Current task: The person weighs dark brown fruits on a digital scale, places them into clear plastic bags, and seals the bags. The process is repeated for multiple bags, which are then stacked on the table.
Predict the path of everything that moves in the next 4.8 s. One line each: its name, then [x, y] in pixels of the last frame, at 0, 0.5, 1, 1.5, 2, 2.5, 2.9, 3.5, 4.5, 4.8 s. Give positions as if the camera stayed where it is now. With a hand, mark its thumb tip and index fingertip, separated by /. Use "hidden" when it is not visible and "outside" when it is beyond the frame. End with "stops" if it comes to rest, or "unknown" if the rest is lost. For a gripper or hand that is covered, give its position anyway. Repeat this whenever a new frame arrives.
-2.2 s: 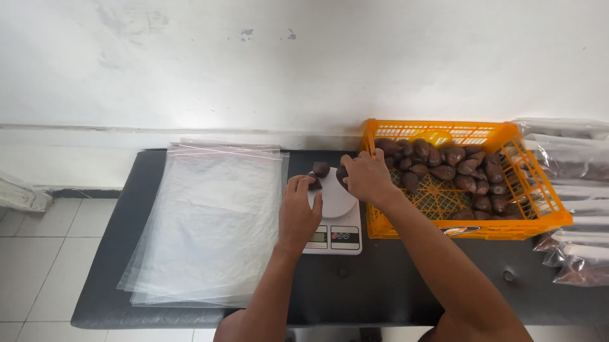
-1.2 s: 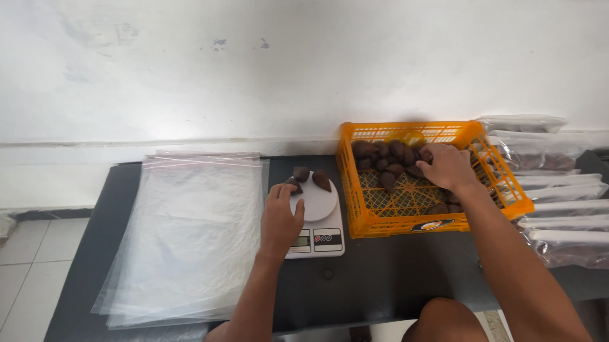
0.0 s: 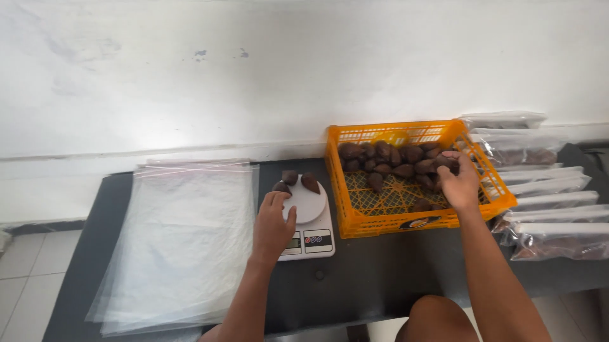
dark brown fruit: [444, 165] [344, 197] [331, 202] [325, 207] [287, 211] [291, 208] hidden hidden [295, 204] [293, 204]
dark brown fruit: [375, 181] [375, 181] [375, 181] [375, 181] [375, 181] [375, 181] [375, 181] [376, 181] [372, 165] [321, 182]
left hand: [292, 206]/[289, 197] [308, 208]/[305, 195] [324, 213]/[321, 197] [328, 220]/[322, 198] [293, 220]/[281, 207] [284, 218]/[286, 200] [300, 213]/[303, 202] [310, 216]/[314, 206] [297, 211]/[298, 201] [291, 208]/[289, 195]
right hand: [441, 170]/[444, 155] [356, 194]/[343, 185] [342, 199]/[336, 189] [334, 211]/[325, 195] [336, 206]/[332, 192] [335, 206]/[330, 193] [358, 189]/[352, 177] [373, 189]/[371, 176] [373, 170]/[374, 156] [331, 188]/[321, 173]

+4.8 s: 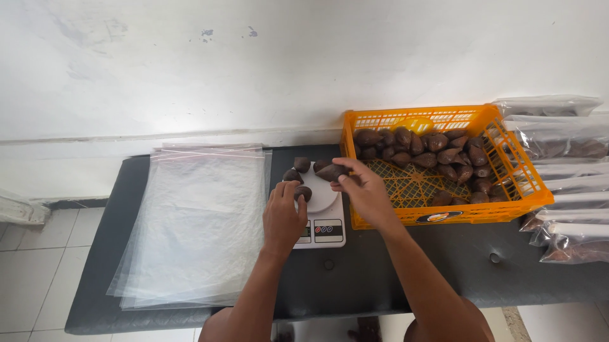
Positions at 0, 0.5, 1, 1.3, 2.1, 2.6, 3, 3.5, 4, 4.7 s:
dark brown fruit: [332, 172] [323, 193] [321, 188] [320, 189] [324, 197] [318, 195] stops
clear zip plastic bag: [199, 223] [199, 223] [199, 223] [201, 220] [209, 227] [315, 258] [331, 279] [316, 299] [311, 283] [301, 268]
left hand: [300, 198]/[299, 184] [292, 194]/[287, 178] [277, 209]/[265, 201] [262, 212]/[250, 208] [233, 213]/[233, 207] [347, 257]/[352, 254] [270, 216]/[261, 206] [249, 205]/[223, 184] [255, 204]/[229, 179] [224, 204]/[224, 203]
right hand: [342, 179]/[333, 163] [328, 206]/[317, 189] [324, 200]/[316, 182] [319, 204]/[315, 185] [331, 209]/[332, 195] [353, 184]/[356, 176] [344, 209]/[350, 199] [333, 250]/[339, 243] [337, 231]/[343, 223] [356, 221]/[357, 193]

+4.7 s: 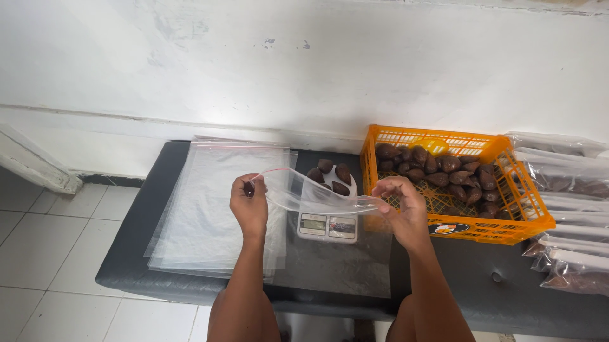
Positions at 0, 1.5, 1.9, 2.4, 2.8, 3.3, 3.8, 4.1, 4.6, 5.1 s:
clear zip plastic bag: [328, 233] [272, 239] [295, 210] [247, 221] [238, 228] [243, 221] [240, 230] [244, 217] [259, 214] [261, 209]
left hand: [259, 182]/[259, 180] [233, 247]/[185, 213] [309, 273]/[314, 256] [233, 221]/[222, 203] [170, 249]/[167, 245] [217, 260]/[210, 249] [188, 255]/[184, 253] [197, 248]/[197, 240] [205, 241]/[201, 232] [205, 241]/[198, 232]
right hand: [378, 203]/[380, 183] [334, 202]/[318, 187] [362, 181]/[356, 174] [336, 211]/[326, 199] [317, 215]/[321, 217] [315, 218]/[317, 220] [305, 231]/[304, 223] [315, 216]/[314, 211] [325, 205]/[328, 198] [326, 204]/[328, 199]

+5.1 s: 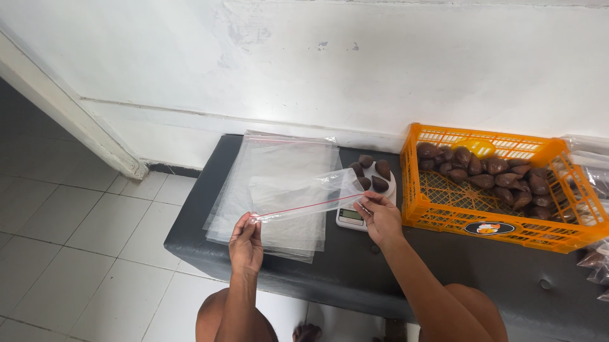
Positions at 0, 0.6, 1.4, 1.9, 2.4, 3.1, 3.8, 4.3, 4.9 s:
clear zip plastic bag: [304, 197] [308, 196] [303, 214] [304, 210] [303, 209] [303, 210] [300, 209] [299, 212] [299, 207]
left hand: [253, 223]/[247, 214] [260, 220]/[261, 215] [255, 228]/[254, 235] [260, 238]/[250, 238] [260, 226]/[255, 228] [256, 222]/[250, 222] [256, 232]/[252, 230] [249, 230]/[243, 225] [244, 225]/[237, 218]
right hand: [364, 198]/[366, 193] [365, 197]/[364, 190] [361, 207]/[362, 209] [354, 217]/[367, 214] [351, 217]/[361, 216] [357, 203]/[356, 199] [358, 211]/[357, 205] [357, 208]/[358, 206] [355, 205]/[355, 196]

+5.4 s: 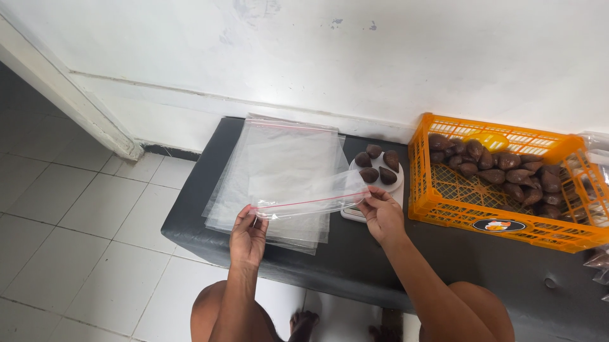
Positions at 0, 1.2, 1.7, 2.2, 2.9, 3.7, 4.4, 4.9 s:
clear zip plastic bag: [306, 194] [307, 191] [313, 188] [315, 197] [313, 191] [322, 193] [325, 190] [326, 185]
left hand: [252, 214]/[249, 208] [252, 214]/[247, 205] [260, 216]/[257, 208] [256, 215]/[256, 216] [257, 216]/[256, 210] [267, 215]/[263, 209] [275, 211]/[272, 209] [265, 206]/[257, 197]
right hand: [367, 196]/[369, 188] [368, 196]/[368, 188] [374, 196]/[376, 185] [376, 193]/[374, 194] [372, 199]/[369, 188] [384, 190]/[386, 182] [381, 198]/[382, 193] [389, 189]/[386, 176]

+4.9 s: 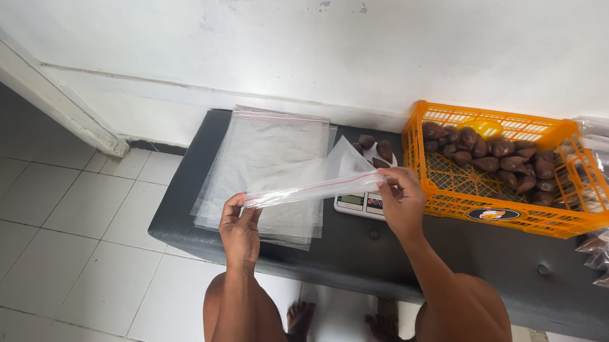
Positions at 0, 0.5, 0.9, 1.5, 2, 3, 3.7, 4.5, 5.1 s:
clear zip plastic bag: [316, 181] [330, 188] [331, 194] [328, 178] [331, 178] [349, 186] [353, 188] [360, 182] [353, 196]
left hand: [254, 204]/[245, 196] [275, 203]/[273, 198] [268, 200]/[267, 201] [260, 198]/[256, 190] [266, 199]/[259, 191] [287, 200]/[286, 198] [285, 203]/[284, 197] [294, 199]/[287, 185] [288, 198]/[288, 192]
right hand: [382, 182]/[379, 170] [393, 180]/[394, 169] [392, 174]/[392, 177] [394, 177]/[393, 166] [397, 186]/[399, 169] [406, 177]/[405, 163] [419, 177]/[418, 181] [430, 174]/[427, 163] [422, 177]/[416, 172]

